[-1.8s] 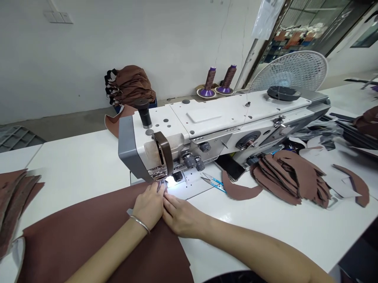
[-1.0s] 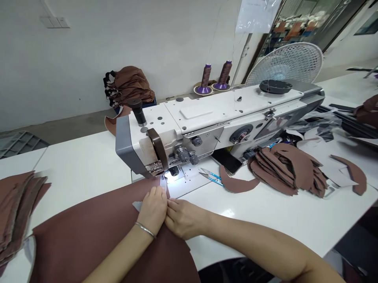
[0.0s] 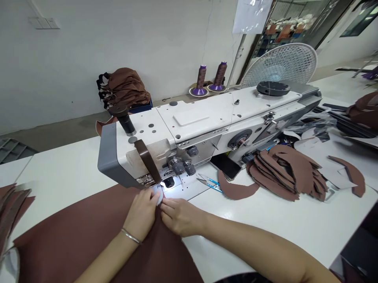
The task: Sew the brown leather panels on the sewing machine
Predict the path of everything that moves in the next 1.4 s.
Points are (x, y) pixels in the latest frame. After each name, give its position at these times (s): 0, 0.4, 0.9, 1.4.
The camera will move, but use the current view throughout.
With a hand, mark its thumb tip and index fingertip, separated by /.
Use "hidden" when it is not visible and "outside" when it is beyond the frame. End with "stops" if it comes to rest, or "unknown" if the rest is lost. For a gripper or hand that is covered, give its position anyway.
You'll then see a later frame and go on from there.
large brown leather panel: (97, 240) (95, 237) (94, 231) (96, 222)
right hand: (163, 218)/(166, 217) (164, 220)/(164, 217) (165, 218)/(162, 211) (164, 216)/(160, 208)

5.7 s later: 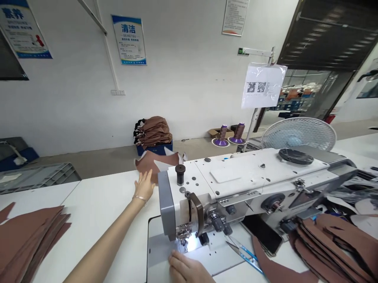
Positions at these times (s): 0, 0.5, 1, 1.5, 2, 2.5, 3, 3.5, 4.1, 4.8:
large brown leather panel: (24, 240) outside outside outside outside outside outside outside outside outside
curved brown leather strip with grey backing: (275, 271) (275, 271) (275, 271) (275, 271) (275, 271) (198, 266) (141, 262) (149, 261) (151, 269) (172, 264)
right hand: (172, 270)/(168, 265) (173, 282)/(167, 270) (186, 281)/(166, 275) outside unknown

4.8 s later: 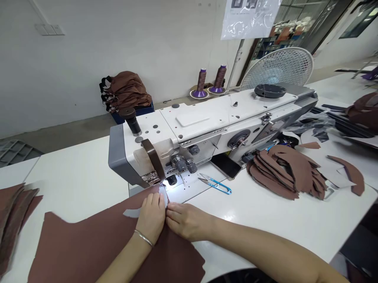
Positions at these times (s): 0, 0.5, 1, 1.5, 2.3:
large brown leather panel: (103, 248) (104, 239) (101, 236) (100, 231) (96, 221)
curved brown leather strip with grey backing: (154, 202) (157, 195) (152, 193) (153, 192) (157, 190)
right hand: (168, 225)/(168, 222) (168, 221)/(167, 216) (169, 219)/(164, 211) (168, 215)/(163, 207) (165, 216)/(161, 208)

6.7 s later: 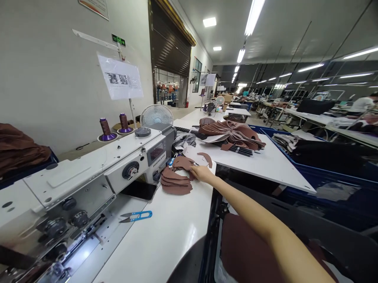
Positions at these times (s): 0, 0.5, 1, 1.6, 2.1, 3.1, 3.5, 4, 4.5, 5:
curved brown leather strip with grey backing: (186, 164) (133, 267) outside outside outside outside outside outside outside outside
right hand: (189, 172)/(191, 169) (135, 242)/(146, 245) outside outside outside outside outside outside outside outside

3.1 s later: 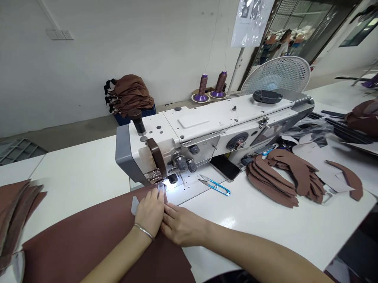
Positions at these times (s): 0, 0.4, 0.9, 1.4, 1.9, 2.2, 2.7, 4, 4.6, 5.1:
large brown leather panel: (103, 244) (102, 245) (101, 238) (104, 228) (103, 227) (104, 222) (105, 213) (96, 204) (94, 196) (99, 186)
curved brown leather strip with grey backing: (18, 266) (19, 267) (17, 263) (29, 246) (39, 232) (45, 226) (55, 208) (62, 193) (62, 182) (71, 171)
curved brown leather strip with grey backing: (149, 198) (153, 197) (161, 196) (161, 191) (160, 193) (160, 192) (161, 189) (162, 192) (161, 188) hidden
left hand: (157, 200)/(161, 191) (158, 202)/(160, 199) (160, 208)/(164, 202) (160, 199)/(163, 194) (151, 196)/(160, 193) (154, 196)/(160, 191) (157, 193)/(159, 191) (159, 192)/(161, 192) (152, 188)/(156, 189) (149, 186)/(152, 185)
right hand: (163, 229)/(162, 224) (164, 224)/(162, 218) (166, 226)/(166, 223) (165, 216)/(166, 213) (166, 216)/(164, 211) (166, 215)/(164, 209) (166, 214)/(162, 206) (166, 221)/(162, 213) (159, 221)/(156, 210) (155, 213)/(152, 204)

